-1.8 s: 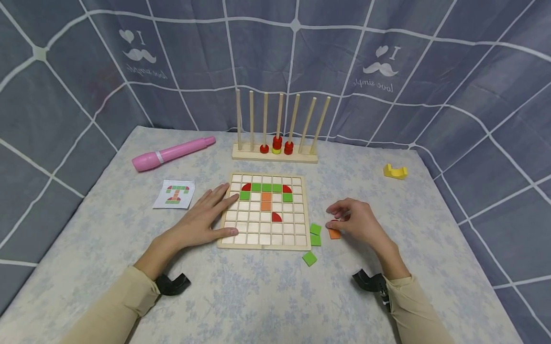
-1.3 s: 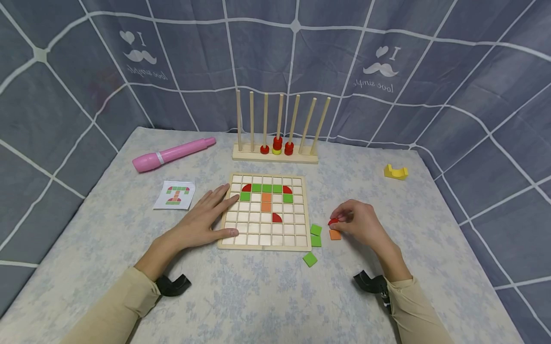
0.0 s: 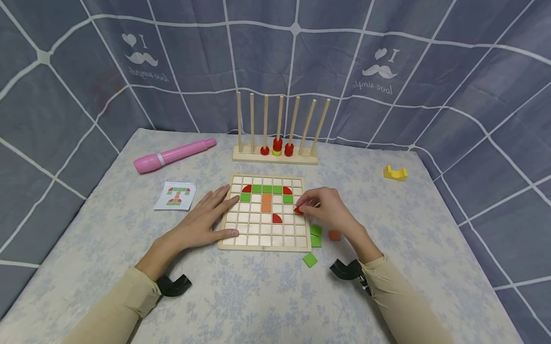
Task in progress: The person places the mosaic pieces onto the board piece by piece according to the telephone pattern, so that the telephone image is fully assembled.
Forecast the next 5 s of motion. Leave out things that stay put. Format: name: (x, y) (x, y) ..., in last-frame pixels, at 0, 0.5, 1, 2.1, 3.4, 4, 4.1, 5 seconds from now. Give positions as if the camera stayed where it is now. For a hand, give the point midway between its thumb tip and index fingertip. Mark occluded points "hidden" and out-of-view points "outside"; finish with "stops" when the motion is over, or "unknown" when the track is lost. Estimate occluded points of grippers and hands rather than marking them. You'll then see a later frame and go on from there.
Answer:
red quarter-circle tile: (298, 210) (258, 215) stops
orange square tile: (335, 235) (335, 235) (335, 235) (335, 235) (290, 221) (266, 218) stops
right hand: (295, 209) (253, 213) (249, 219) (319, 223) (286, 223) (261, 220) (261, 220) (302, 221)

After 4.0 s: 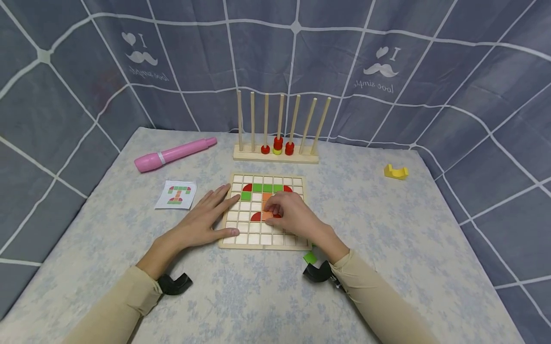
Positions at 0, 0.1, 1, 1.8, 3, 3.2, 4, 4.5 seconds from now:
green square tile: (316, 230) (316, 230) (316, 230) (318, 223) (253, 226) stops
right hand: (262, 219) (261, 220) (303, 221) (311, 226) (245, 229) (246, 230) (286, 229) (313, 228)

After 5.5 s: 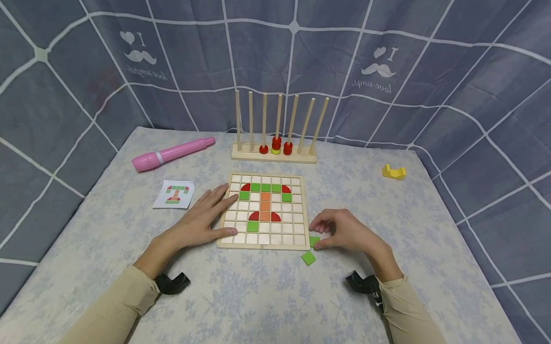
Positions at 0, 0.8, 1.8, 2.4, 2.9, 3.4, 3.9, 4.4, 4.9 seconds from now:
green square tile: (314, 242) (294, 226) (264, 228) stops
green square tile: (308, 258) (308, 258) (308, 258) (308, 258) (308, 257) (308, 257) (308, 258) (305, 253) (284, 229)
right hand: (310, 240) (290, 228) (262, 230) (293, 245) (305, 257) (305, 255) (305, 263) (300, 257) (278, 231)

